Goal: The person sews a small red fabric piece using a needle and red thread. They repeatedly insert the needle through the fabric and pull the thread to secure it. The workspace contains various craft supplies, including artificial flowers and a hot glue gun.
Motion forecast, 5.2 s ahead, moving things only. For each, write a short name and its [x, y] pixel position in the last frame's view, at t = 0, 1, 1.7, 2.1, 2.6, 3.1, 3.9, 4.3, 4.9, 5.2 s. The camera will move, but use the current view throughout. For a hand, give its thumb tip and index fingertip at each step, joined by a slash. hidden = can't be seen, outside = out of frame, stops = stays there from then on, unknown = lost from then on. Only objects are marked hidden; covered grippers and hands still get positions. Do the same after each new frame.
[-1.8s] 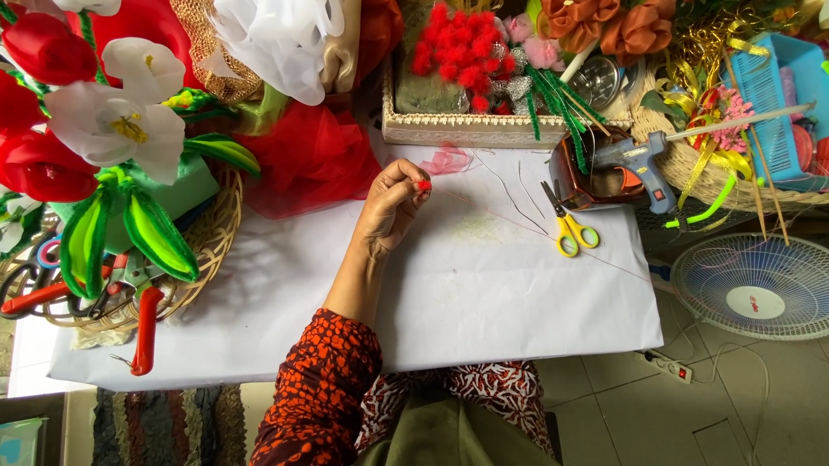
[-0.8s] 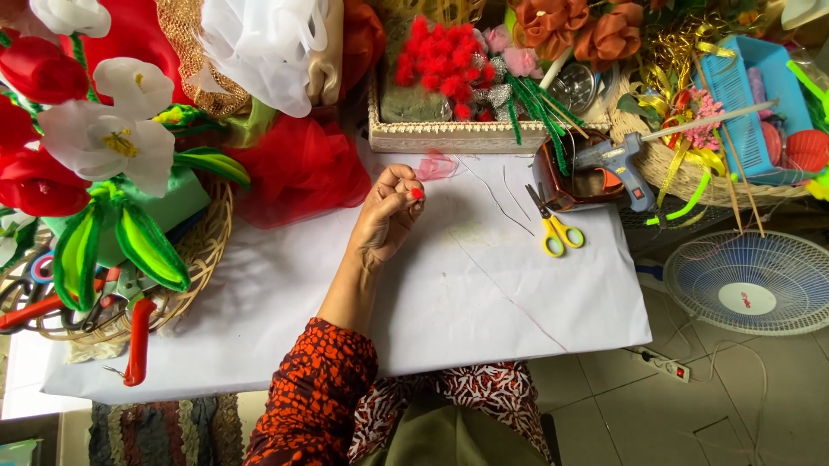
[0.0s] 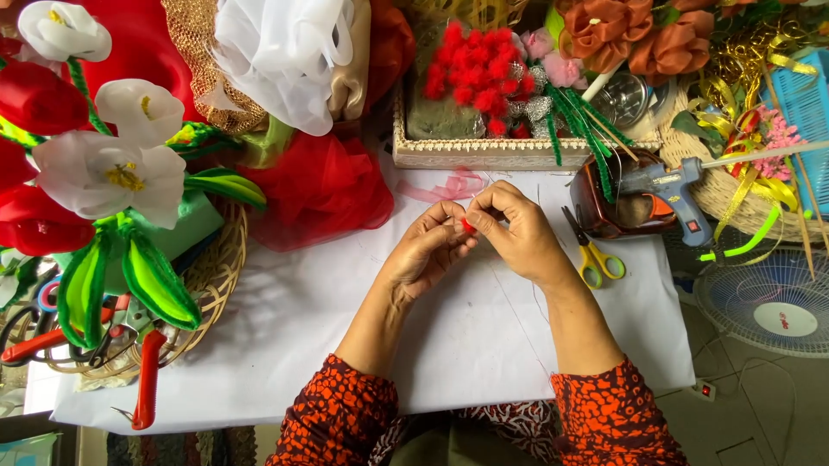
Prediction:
needle with red thread: [508, 300] [506, 300] [500, 309] [499, 309] [501, 304] [506, 305] [500, 303] [509, 305] [507, 312] [514, 317]
right hand: [468, 210]/[469, 216] [493, 202]/[479, 200] [484, 222]/[472, 218] [485, 222]/[472, 216] [481, 219]/[475, 216] [475, 220]/[471, 221] [471, 226]/[467, 225] [477, 221]/[473, 222] [488, 218]/[479, 217] [494, 218]/[484, 215]

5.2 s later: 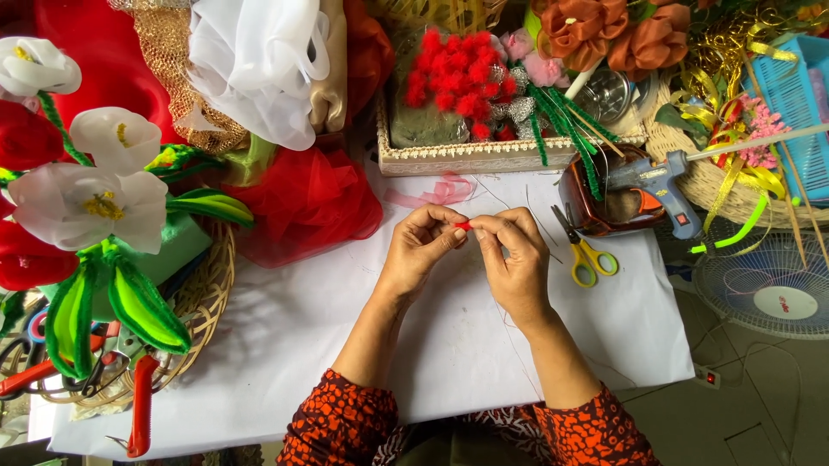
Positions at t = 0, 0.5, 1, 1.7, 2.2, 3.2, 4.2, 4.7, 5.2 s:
small red fabric piece: [464, 227] [464, 228] [465, 229] [468, 233] [464, 230] [457, 226] [447, 215] [435, 210] [439, 215]
needle with red thread: [508, 324] [510, 327] [515, 330] [512, 323] [515, 350] hidden hidden hidden [516, 356]
left hand: [465, 233]/[460, 219] [473, 235]/[467, 219] [473, 236]/[468, 220] [473, 238]/[468, 225] [477, 238]/[470, 227] [458, 230]/[456, 222] [447, 219]/[444, 210] [435, 212]/[432, 205] [435, 221]/[429, 217]
right hand: [482, 224]/[472, 222] [485, 227]/[473, 225] [490, 231]/[473, 229] [478, 230]/[484, 223] [467, 231]/[468, 226] unknown

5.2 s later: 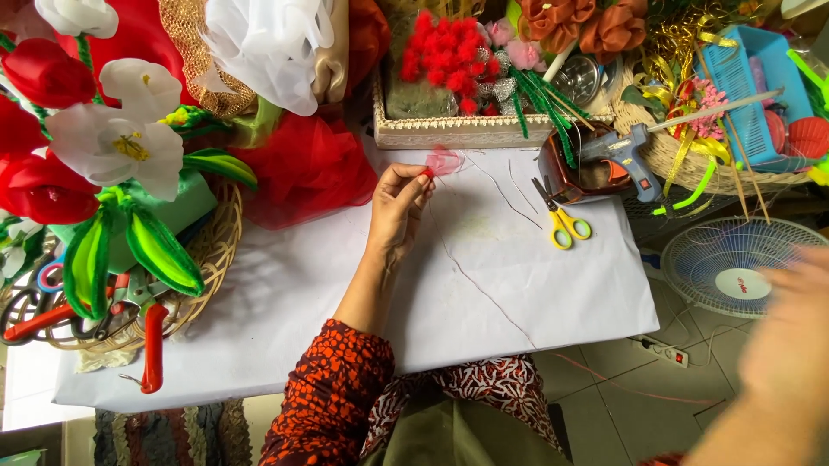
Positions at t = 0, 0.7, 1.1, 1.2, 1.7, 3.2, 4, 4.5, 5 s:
small red fabric piece: [429, 173] [433, 176] [437, 178] [435, 177] [441, 176] [429, 169] [430, 170] [435, 182] [448, 192]
needle with red thread: [499, 307] [473, 279] [477, 281] [477, 283] [459, 258] [514, 283] [514, 290] [471, 279] [485, 271]
left hand: [426, 178]/[420, 175] [432, 178]/[428, 170] [435, 181]/[431, 173] [434, 180]/[430, 173] [443, 180]/[437, 171] [433, 174]/[426, 169] [426, 177]/[423, 169] [433, 186]/[430, 178] [449, 197]/[445, 185]
right hand: [785, 292]/[793, 269] [486, 184]/[487, 187] [506, 181]/[510, 184] [512, 181]/[517, 182] [443, 192]/[452, 187] [398, 231]/[396, 232] [369, 299]/[391, 294] [488, 222]/[484, 202] [477, 188]/[470, 186]

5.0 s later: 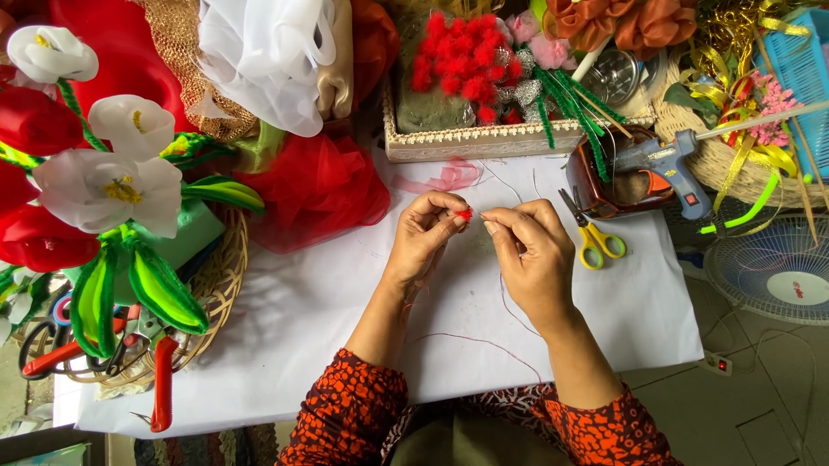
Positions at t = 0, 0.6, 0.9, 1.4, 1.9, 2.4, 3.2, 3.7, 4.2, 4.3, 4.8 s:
small red fabric piece: [464, 214] [466, 214] [466, 215] [462, 216] [461, 217] [463, 217] [466, 219] [416, 188] stops
needle with red thread: [503, 311] [504, 310] [505, 308] [507, 312] [503, 312] [501, 311] [489, 346] [521, 317] [539, 301] [542, 298] [561, 281]
left hand: [465, 219]/[460, 206] [467, 219]/[464, 206] [467, 218]/[465, 205] [461, 219]/[459, 207] [460, 221]/[459, 208] [461, 221]/[462, 208] [471, 220]/[467, 210] [408, 189]/[412, 184] [404, 189]/[408, 183] [403, 190]/[406, 184] [409, 191]/[412, 186]
right hand: [494, 217]/[487, 215] [487, 216]/[480, 214] [486, 216]/[479, 214] [490, 217]/[481, 212] [488, 214]/[476, 211] [483, 217]/[474, 217] [482, 227]/[471, 228] unknown

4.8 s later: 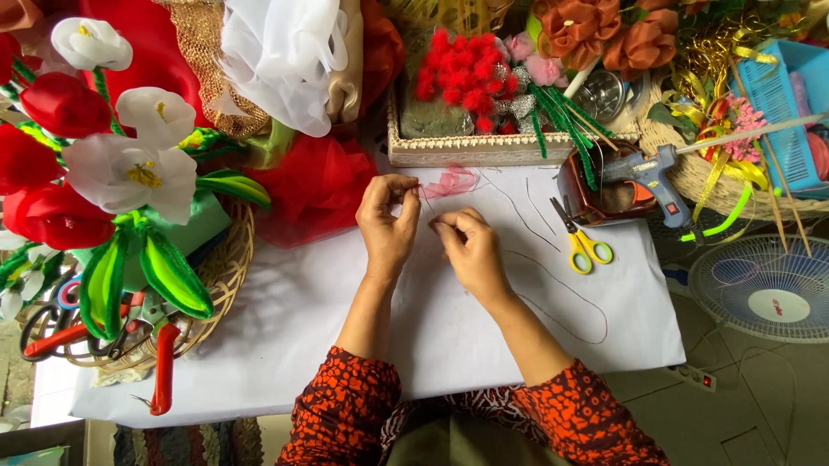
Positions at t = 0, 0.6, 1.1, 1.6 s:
needle with red thread: [551, 278] [562, 276] [627, 296] [553, 321]
left hand: [411, 190]/[413, 184] [411, 195]/[419, 191] [419, 199]/[429, 197] [396, 181]/[398, 173]
right hand: [438, 225]/[435, 222] [618, 264]/[609, 260] [735, 341]/[715, 337] [567, 288]/[570, 263]

